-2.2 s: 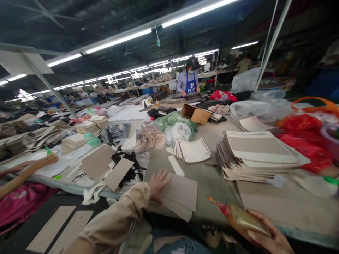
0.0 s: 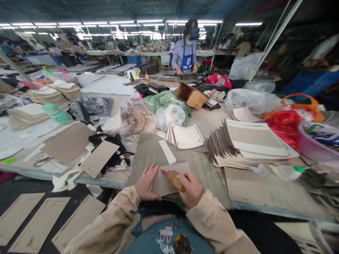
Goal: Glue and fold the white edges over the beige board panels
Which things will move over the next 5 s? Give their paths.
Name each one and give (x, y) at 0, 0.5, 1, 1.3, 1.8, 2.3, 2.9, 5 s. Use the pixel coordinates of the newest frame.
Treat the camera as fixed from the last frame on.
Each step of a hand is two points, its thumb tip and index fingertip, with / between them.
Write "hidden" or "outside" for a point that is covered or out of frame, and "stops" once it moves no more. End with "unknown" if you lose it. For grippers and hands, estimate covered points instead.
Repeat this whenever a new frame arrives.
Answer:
amber glue bottle with red nozzle: (176, 181) (203, 180) (184, 187) (189, 199) (215, 187) (235, 194) (230, 194) hidden
beige board panel: (171, 179) (171, 179) (171, 179) (171, 179) (171, 179) (171, 179) (184, 182) (137, 106)
right hand: (183, 183)/(177, 178) (207, 184)/(205, 176) (191, 190)/(187, 182) (195, 199)/(191, 190) (218, 190)/(217, 183) (238, 202)/(240, 189) (233, 199)/(235, 187) unknown

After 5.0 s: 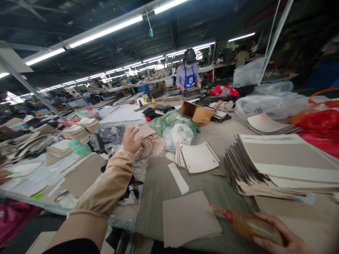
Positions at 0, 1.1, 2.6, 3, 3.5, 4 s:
amber glue bottle with red nozzle: hidden (190, 224) (240, 222) (260, 248) (261, 233) (256, 245)
left hand: (143, 138)/(140, 130) (166, 228)/(173, 223) (167, 227)/(173, 222) (167, 228)/(173, 222) (187, 253)/(181, 204) outside/(186, 203)

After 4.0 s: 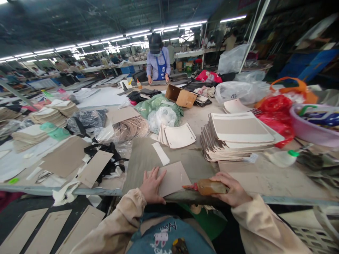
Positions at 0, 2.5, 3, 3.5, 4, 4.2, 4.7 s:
amber glue bottle with red nozzle: (210, 188) hidden hidden (211, 172) (184, 181) (174, 181) (165, 182)
beige board panel: (172, 179) (96, 141) (94, 133) (96, 136) stops
left hand: (163, 205)/(165, 171) (106, 147)/(88, 142) (101, 134)/(85, 134) (130, 158)/(131, 154) (147, 185)/(152, 181) (147, 189)/(154, 184) (147, 189)/(154, 185)

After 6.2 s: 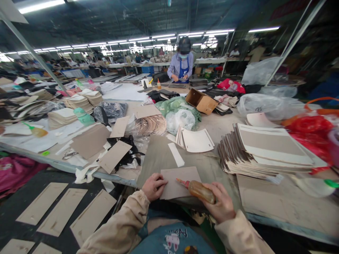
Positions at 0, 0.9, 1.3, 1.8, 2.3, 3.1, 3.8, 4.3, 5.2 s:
amber glue bottle with red nozzle: (200, 191) (203, 203) (200, 192) (193, 200) (220, 188) (242, 194) (232, 203) (246, 195) (238, 193)
beige board panel: (179, 182) (179, 182) (179, 182) (179, 182) (179, 182) (179, 182) (179, 182) (183, 181) (186, 136)
left hand: (164, 185)/(169, 183) (164, 185)/(168, 182) (164, 185)/(169, 183) (163, 185)/(169, 182) (163, 184)/(168, 182) (165, 185)/(168, 182) (166, 184)/(169, 181) (175, 199)/(176, 172) (183, 148)/(178, 131)
right hand: (202, 194)/(204, 186) (206, 208)/(207, 196) (201, 197)/(204, 186) (196, 204)/(193, 195) (221, 193)/(223, 183) (246, 200)/(246, 187) (236, 208)/(235, 194) (251, 203)/(253, 189) (242, 199)/(243, 187)

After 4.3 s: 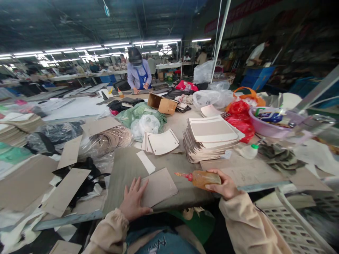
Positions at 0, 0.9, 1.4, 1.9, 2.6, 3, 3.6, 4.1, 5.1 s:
amber glue bottle with red nozzle: (204, 180) (199, 180) (199, 177) (198, 174) (192, 177) (161, 188) (154, 190) (179, 182) (174, 191)
beige board panel: (158, 188) (149, 142) (163, 118) (168, 125) stops
left hand: (150, 211)/(147, 181) (146, 155)/(139, 139) (164, 124)/(157, 114) (171, 123)/(165, 117) (135, 190)/(137, 185) (134, 199)/(139, 194) stops
right hand: (207, 186)/(209, 173) (202, 184)/(203, 173) (202, 182)/(201, 171) (200, 179)/(200, 169) (192, 180)/(195, 170) (164, 189)/(163, 181) (160, 191)/(155, 187) (182, 183)/(182, 177) (177, 193)/(174, 184)

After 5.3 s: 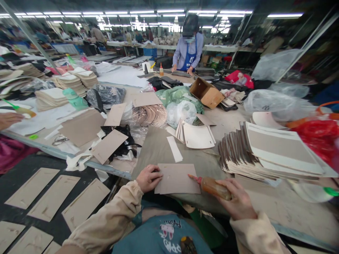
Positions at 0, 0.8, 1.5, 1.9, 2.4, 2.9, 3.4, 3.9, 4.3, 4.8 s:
amber glue bottle with red nozzle: (214, 188) (211, 190) (224, 190) (231, 195) (234, 190) (234, 190) (233, 190) (231, 189) (242, 199) (240, 195)
beige board panel: (177, 178) (177, 178) (177, 178) (177, 178) (177, 178) (177, 178) (180, 178) (182, 172) (210, 188) (209, 189)
left hand: (160, 178)/(163, 176) (161, 177)/(163, 176) (161, 177)/(164, 175) (161, 177)/(164, 175) (162, 181)/(165, 173) (172, 198)/(177, 171) (172, 196)/(177, 169) (176, 190)/(178, 164) (202, 209)/(206, 178) (200, 209)/(203, 173)
right hand: (217, 191)/(218, 183) (213, 195)/(214, 184) (225, 195)/(229, 185) (232, 200)/(235, 189) (235, 194)/(241, 185) (234, 194)/(240, 185) (233, 193)/(239, 184) (229, 193)/(236, 183) (233, 197)/(236, 187) (232, 193)/(234, 184)

